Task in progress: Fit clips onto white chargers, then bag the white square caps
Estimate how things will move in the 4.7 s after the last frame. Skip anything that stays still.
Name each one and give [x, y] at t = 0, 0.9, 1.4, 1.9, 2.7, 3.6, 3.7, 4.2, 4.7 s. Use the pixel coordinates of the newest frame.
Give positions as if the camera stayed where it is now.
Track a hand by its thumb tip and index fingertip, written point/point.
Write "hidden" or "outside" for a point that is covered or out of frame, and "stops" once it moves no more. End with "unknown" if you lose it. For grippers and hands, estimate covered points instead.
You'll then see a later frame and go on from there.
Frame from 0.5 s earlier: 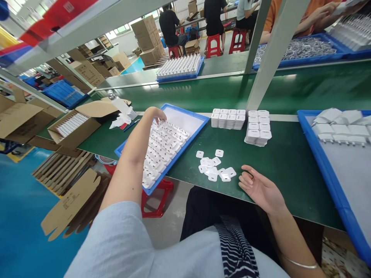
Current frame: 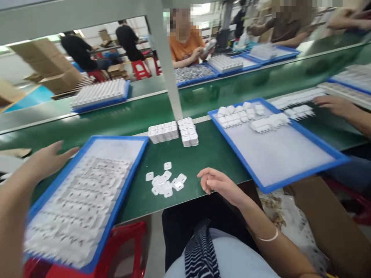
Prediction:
pair of white chargers: [259, 127] [258, 123] [238, 139] [197, 184] [179, 200] [147, 228] [150, 230] [160, 222] [167, 215]
white square cap: hidden hidden hidden hidden hidden [182, 181] [183, 182] [175, 188] [187, 194]
right hand: [206, 180]/[199, 176] [252, 128]/[270, 118] [242, 143]/[241, 134] [202, 182]/[204, 168] [193, 200]/[196, 188] [184, 187]/[178, 179] [183, 188]/[178, 180] [174, 193]/[178, 188] [190, 197]/[180, 186]

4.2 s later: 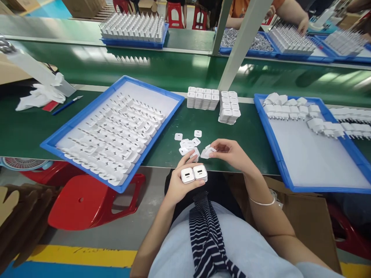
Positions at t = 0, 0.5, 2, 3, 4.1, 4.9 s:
pair of white chargers: [194, 174] [208, 169] [217, 176] [213, 174] [208, 180] [211, 170]
white square cap: [209, 151] [230, 158] [223, 171] [220, 171] hidden [217, 160]
white square cap: hidden hidden hidden hidden [218, 164] [215, 171]
left hand: [206, 183]/[203, 166] [220, 175]/[218, 157] [224, 180]/[228, 165] [227, 183]/[227, 163] [204, 176]/[223, 168] [218, 170]/[220, 155]
right hand: [208, 155]/[211, 152] [232, 162]/[224, 148] [225, 173]/[233, 157] [225, 163]/[223, 161] [219, 167]/[213, 158] [217, 176]/[215, 166]

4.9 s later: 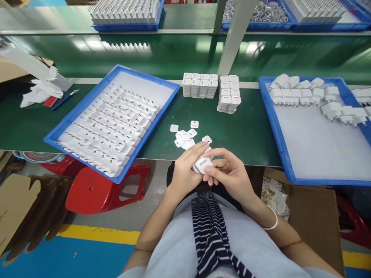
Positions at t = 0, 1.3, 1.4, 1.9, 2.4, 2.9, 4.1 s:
pair of white chargers: [202, 163] [205, 164] [205, 163] [202, 163] [198, 165] [197, 165] [151, 91]
white square cap: [209, 153] [210, 157] [210, 157] [208, 159] [204, 160] [203, 160] hidden
white square cap: [204, 164] [203, 167] [203, 167] [197, 167] [192, 168] [192, 169] hidden
left hand: [210, 163]/[211, 147] [209, 163]/[213, 150] [208, 163]/[213, 150] [210, 164]/[210, 151] [209, 166]/[206, 151] [205, 168]/[206, 153] [161, 102]/[161, 102]
right hand: [205, 170]/[204, 159] [201, 171]/[213, 157] [200, 171]/[212, 157] [204, 163]/[214, 160] [203, 166]/[210, 162] [195, 176]/[208, 163] [228, 150]/[233, 143]

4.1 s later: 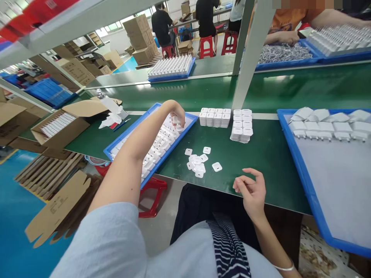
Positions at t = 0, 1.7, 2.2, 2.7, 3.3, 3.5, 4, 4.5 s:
pair of white chargers: outside outside outside outside [248, 168] [231, 168] [219, 170] [199, 177]
right hand: [238, 179]/[244, 173] [288, 175]/[284, 169] outside [367, 141]/outside [237, 179]/[266, 161] [221, 180]/[245, 161] [223, 188]/[230, 165] [212, 187]/[209, 180]

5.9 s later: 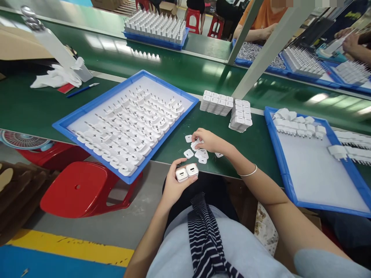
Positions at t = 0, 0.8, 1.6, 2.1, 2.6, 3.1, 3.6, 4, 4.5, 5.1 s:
pair of white chargers: [187, 172] [210, 165] [229, 172] [231, 174] [232, 176] [231, 176] [226, 172] [222, 170] [224, 174] [221, 169]
white square cap: [197, 144] [222, 149] [245, 170] [242, 170] [241, 172] [241, 173] [235, 170] [230, 168] [231, 173] [229, 167]
white square cap: hidden hidden hidden hidden hidden hidden hidden hidden [235, 158] [243, 165]
left hand: [197, 177]/[186, 161] [220, 171]/[216, 156] [235, 174]/[242, 160] [234, 175]/[245, 162] [234, 176]/[246, 166] [235, 178]/[247, 167] [235, 177]/[240, 163] [234, 179]/[233, 162] [233, 185]/[236, 168] [229, 174]/[228, 155]
right hand: [196, 148]/[193, 144] [221, 149]/[222, 148] [249, 174]/[244, 164] [247, 174]/[240, 162] [245, 175]/[245, 159] [245, 177]/[249, 160] [241, 174]/[246, 161] [236, 173]/[237, 156] [238, 157]/[236, 159] [248, 167]/[246, 162]

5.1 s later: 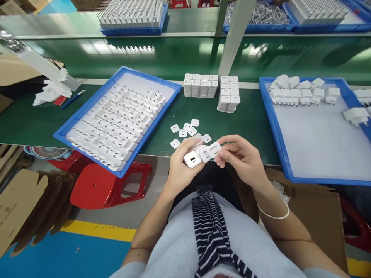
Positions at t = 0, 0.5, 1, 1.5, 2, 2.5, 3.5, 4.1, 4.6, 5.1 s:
pair of white chargers: [197, 157] [199, 158] [202, 157] [202, 157] [202, 157] [204, 158] [203, 159] [201, 159] [202, 161] [190, 150]
white square cap: [205, 154] [206, 152] [207, 149] [208, 149] [206, 149] [209, 152] [208, 153] [208, 155] [208, 156] [194, 147]
white square cap: [214, 150] [209, 152] [200, 160] [200, 161] [200, 161] [201, 162] [199, 162] [195, 161] [197, 165] [185, 153]
left hand: [207, 161]/[202, 142] [207, 158]/[208, 146] [207, 157]/[209, 146] [208, 158]/[210, 146] [207, 157]/[210, 146] [207, 157]/[211, 147] [207, 157]/[210, 148] [210, 161]/[210, 148] [207, 161]/[211, 151] [192, 152]/[198, 143]
right hand: [219, 152]/[218, 146] [213, 154]/[215, 149] [205, 162]/[207, 160] [205, 162]/[207, 160] [203, 163]/[207, 158] [203, 162]/[211, 152] [200, 163]/[210, 153] [210, 158]/[213, 152] [198, 164]/[210, 151] [203, 151]/[207, 140]

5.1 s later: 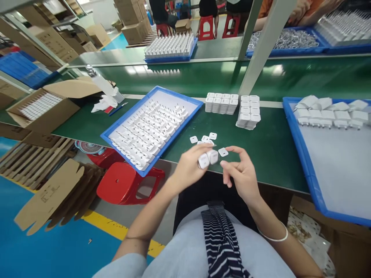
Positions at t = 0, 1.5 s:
right hand: [221, 161]/[226, 152] [238, 143]/[235, 140]

